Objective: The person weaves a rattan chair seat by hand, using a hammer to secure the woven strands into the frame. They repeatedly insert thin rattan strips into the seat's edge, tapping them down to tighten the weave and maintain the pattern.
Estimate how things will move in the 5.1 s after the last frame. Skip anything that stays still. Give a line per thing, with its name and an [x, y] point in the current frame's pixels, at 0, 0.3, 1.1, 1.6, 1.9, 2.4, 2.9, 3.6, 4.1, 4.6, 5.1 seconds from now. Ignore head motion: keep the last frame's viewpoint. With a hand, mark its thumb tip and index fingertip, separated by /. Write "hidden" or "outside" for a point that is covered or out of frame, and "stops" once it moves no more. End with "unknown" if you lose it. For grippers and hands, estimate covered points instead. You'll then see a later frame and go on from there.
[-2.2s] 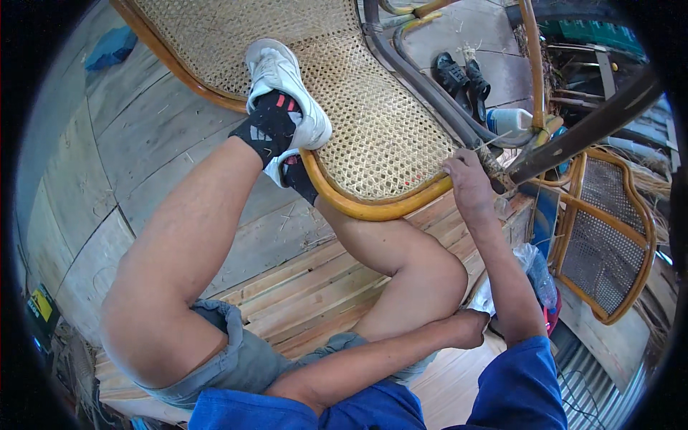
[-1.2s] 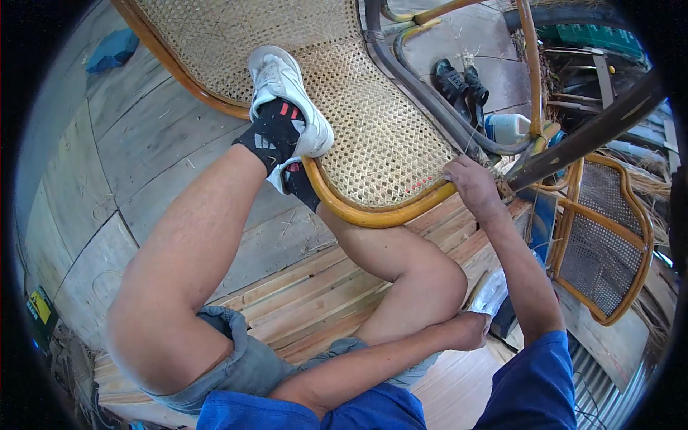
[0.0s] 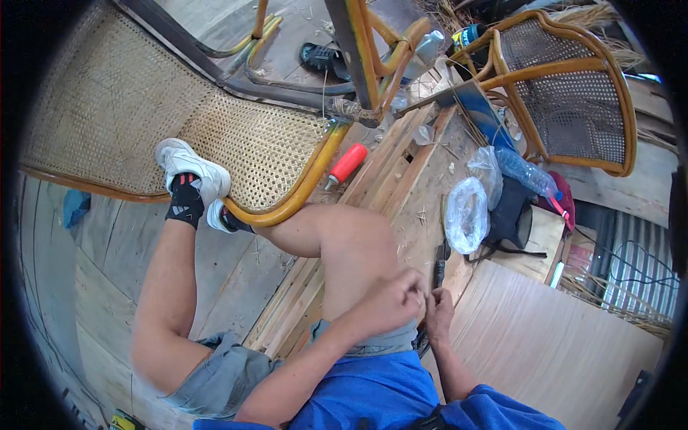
hammer with dark handle: hidden hidden [369, 151] [364, 150] [401, 167] [381, 162] [343, 127] [353, 136] stops
left hand: [418, 295]/[416, 291] [382, 280]/[385, 282] [399, 258]/[406, 269] [399, 262]/[403, 276] [326, 190]/[324, 188] [325, 161]/[319, 146] [326, 155]/[315, 144] [328, 154]/[320, 147] [326, 152]/[320, 145] [319, 153]/[320, 141] [322, 146]/[322, 138]
right hand: [425, 294]/[429, 293] [409, 319]/[410, 311] [369, 161]/[382, 154] [361, 160]/[377, 155] [395, 176]/[406, 174] [368, 166]/[377, 158] [335, 126]/[345, 128] [337, 142]/[340, 145] [338, 142]/[342, 144] [337, 139]/[343, 140] [339, 139]/[342, 136]

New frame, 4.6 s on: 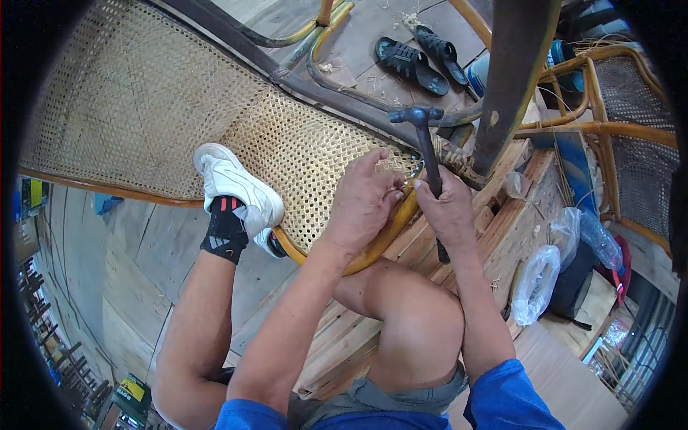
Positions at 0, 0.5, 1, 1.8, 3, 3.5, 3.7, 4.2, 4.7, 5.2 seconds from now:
hammer with dark handle: [433, 177] [432, 178] [432, 181] [433, 176] [426, 179] [423, 183] [424, 183] [417, 182] [414, 174] [415, 175]
right hand: [419, 183]/[425, 184] [421, 183]/[425, 179] [418, 176]/[423, 176] [422, 174]/[427, 176] [415, 180]/[419, 181] [414, 181]/[418, 183] [414, 183]/[418, 182] [409, 180]/[414, 173] stops

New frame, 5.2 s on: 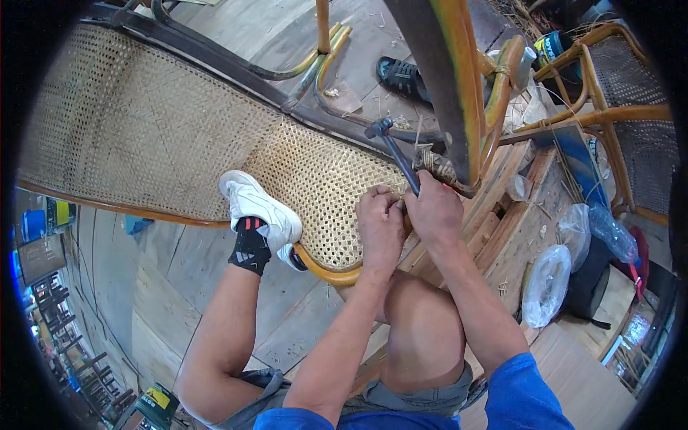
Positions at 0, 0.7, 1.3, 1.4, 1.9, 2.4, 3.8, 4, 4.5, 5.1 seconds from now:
hammer with dark handle: [416, 188] [479, 265] [462, 256] [463, 258] [445, 250] [415, 246] [469, 350] [469, 350] [469, 350] hidden
thin rattan strip: [417, 145] [431, 165] [427, 170] [427, 170] hidden hidden [424, 168] stops
small rattan peg: hidden hidden hidden hidden hidden hidden hidden [503, 280] [513, 297] [434, 322]
left hand: [398, 206]/[395, 199] [397, 208]/[399, 197] [402, 204]/[401, 199] [402, 203]/[402, 198] [399, 205]/[402, 196] [384, 201]/[385, 188] [372, 283]/[364, 264] [365, 286]/[360, 268] [376, 292]/[373, 279] [426, 320]/[431, 318]
right hand: [409, 191]/[419, 183] [480, 275]/[487, 255] [468, 268]/[472, 243] [469, 271]/[473, 246] [464, 248]/[465, 221] [451, 238]/[457, 226] [514, 318]/[515, 314] [508, 280]/[511, 273] [515, 288]/[512, 293] [444, 326]/[446, 318]

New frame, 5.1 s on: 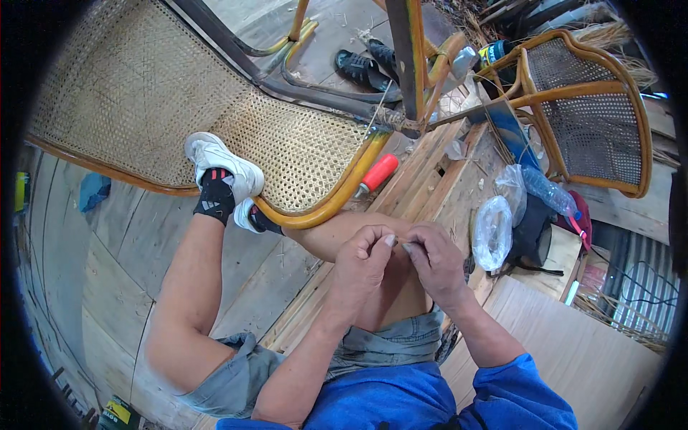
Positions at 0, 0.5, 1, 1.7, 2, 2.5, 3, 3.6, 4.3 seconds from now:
thin rattan strip: [378, 110] [378, 110] [378, 110] [378, 110] [378, 110] [378, 110] [378, 110] [378, 110] [380, 135]
small rattan peg: [400, 242] [397, 243] [389, 218] [356, 146] [353, 146] [349, 142] hidden hidden hidden
left hand: [392, 239]/[396, 240] [390, 236]/[396, 234] [384, 217]/[386, 212] [353, 149]/[349, 151] [351, 151]/[344, 151] [349, 143]/[346, 153] [351, 148]/[345, 145] [354, 151]/[347, 145] [353, 155]/[352, 147]
right hand: [409, 247]/[410, 236] [400, 247]/[399, 244] [392, 223]/[388, 221] [406, 216]/[399, 206] [402, 221]/[396, 209] [406, 219]/[398, 207] [404, 214]/[398, 206] [390, 163]/[380, 160] [366, 150]/[363, 151]

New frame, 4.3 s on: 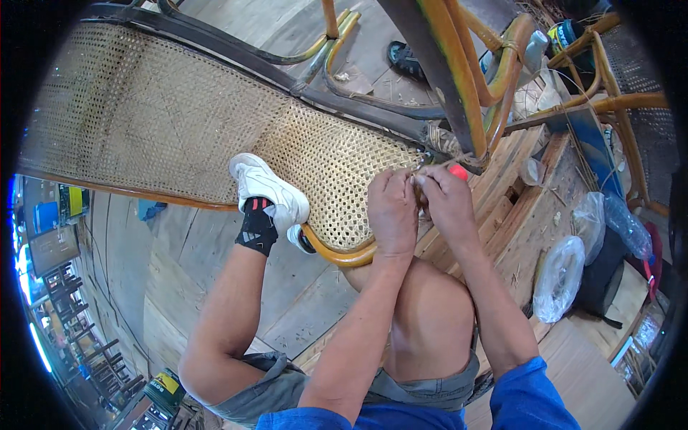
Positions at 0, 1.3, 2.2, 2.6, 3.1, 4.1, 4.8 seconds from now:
hammer with dark handle: hidden hidden [470, 342] [486, 342] [484, 252] [454, 221] [498, 322]
thin rattan strip: [432, 166] [444, 162] [436, 154] [431, 156] [433, 146] stops
left hand: [405, 182]/[404, 173] [402, 181]/[401, 178] [402, 182]/[401, 173] [407, 175]/[405, 171] [397, 174]/[394, 161] [376, 160]/[380, 150] [351, 216]/[360, 210]
right hand: [420, 177]/[418, 177] [471, 213]/[466, 207] [471, 353]/[478, 347] [481, 350]/[484, 345] [486, 259]/[489, 268] [464, 230]/[482, 232] [495, 323]/[502, 324]

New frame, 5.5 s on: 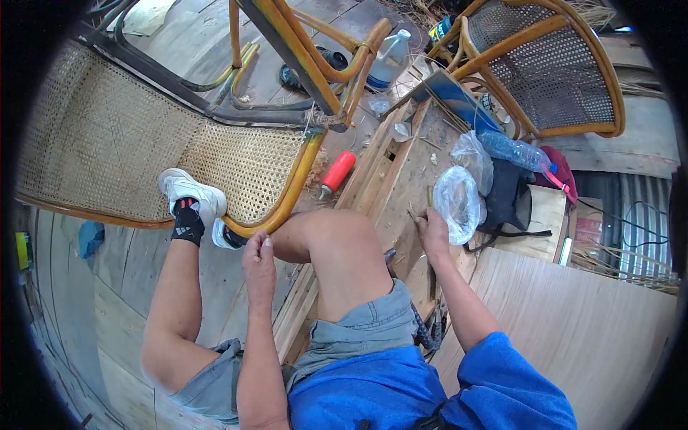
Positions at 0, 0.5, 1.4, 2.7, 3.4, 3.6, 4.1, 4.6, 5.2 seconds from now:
small rattan peg: [413, 216] [417, 218] [355, 220] [304, 145] [301, 146] [295, 143] hidden hidden hidden
left hand: [267, 242]/[265, 233] [287, 237]/[287, 226] [345, 213]/[347, 208] [304, 154]/[301, 150] [297, 149]/[298, 153] [296, 146]/[298, 152] [296, 152]/[294, 146] [300, 156]/[294, 144] [304, 156]/[302, 146]
right hand: [418, 219]/[422, 217] [426, 221]/[423, 226] [382, 224]/[377, 219] [367, 227]/[368, 225] [372, 220]/[371, 219] [374, 218]/[372, 216] [368, 188]/[364, 186] [310, 158]/[309, 146] [314, 149]/[312, 150]

